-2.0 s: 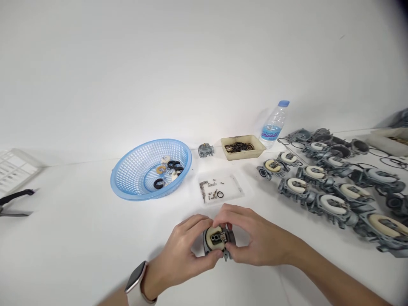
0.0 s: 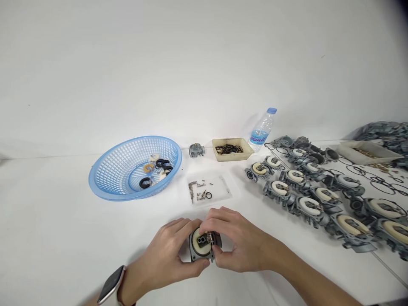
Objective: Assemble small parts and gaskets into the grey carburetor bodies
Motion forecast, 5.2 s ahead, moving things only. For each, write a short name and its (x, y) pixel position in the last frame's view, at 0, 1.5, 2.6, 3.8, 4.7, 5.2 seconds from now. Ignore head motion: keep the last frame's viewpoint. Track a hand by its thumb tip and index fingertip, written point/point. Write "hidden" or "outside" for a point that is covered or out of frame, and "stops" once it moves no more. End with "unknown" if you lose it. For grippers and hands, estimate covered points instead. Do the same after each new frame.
left hand: (202, 258)/(206, 237) (202, 264)/(204, 237) (198, 261)/(204, 236) (197, 258)/(202, 245) (202, 264)/(205, 234) (202, 263)/(205, 233)

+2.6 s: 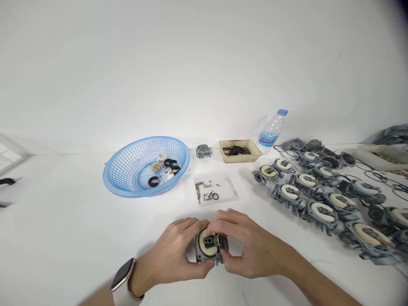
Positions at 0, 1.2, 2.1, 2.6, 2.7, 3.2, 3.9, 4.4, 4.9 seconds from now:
left hand: (205, 260)/(211, 236) (204, 257)/(209, 245) (208, 263)/(212, 234) stops

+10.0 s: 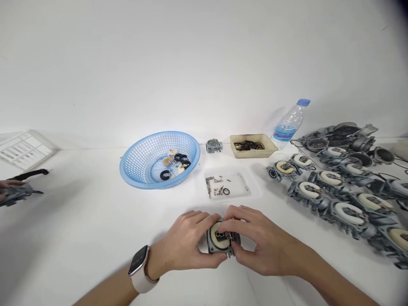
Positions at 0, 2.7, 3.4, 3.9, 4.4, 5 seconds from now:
grey carburetor body with black knob: hidden (51, 181) (121, 205) (211, 237) (217, 226) (221, 226)
left hand: (223, 257)/(223, 227) (58, 184)/(41, 181) unknown

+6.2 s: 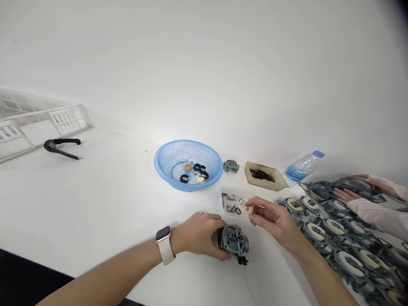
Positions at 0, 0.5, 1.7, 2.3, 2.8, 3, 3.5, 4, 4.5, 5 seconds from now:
cream horseshoe-shaped float: (243, 207) (243, 233) (234, 235) (234, 230) (233, 237) stops
left hand: (230, 263)/(222, 238) (236, 262)/(234, 230) (235, 245)/(236, 228) (232, 216)/(234, 237) (232, 251)/(233, 229) (233, 249)/(231, 232) (237, 247)/(237, 231) stops
right hand: (250, 213)/(244, 206) (243, 241)/(237, 230) (240, 245)/(236, 230) (236, 236)/(236, 217) (242, 247)/(230, 230) (250, 225)/(243, 214) (237, 199)/(231, 200) (233, 193)/(226, 194) (231, 195)/(224, 191) (244, 223)/(243, 225)

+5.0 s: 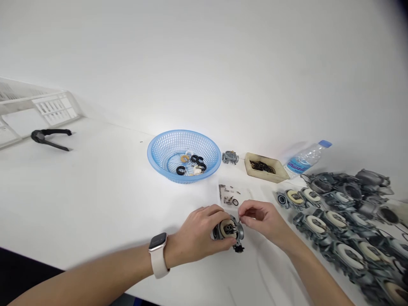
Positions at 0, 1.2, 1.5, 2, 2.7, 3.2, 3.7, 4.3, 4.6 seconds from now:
right hand: (241, 217)/(241, 218) (239, 216)/(238, 216) (238, 217)/(234, 217) (240, 225)/(232, 214) (243, 237)/(233, 220) (244, 236)/(233, 220) (244, 240)/(233, 224) (243, 238)/(231, 221) (243, 236)/(230, 221)

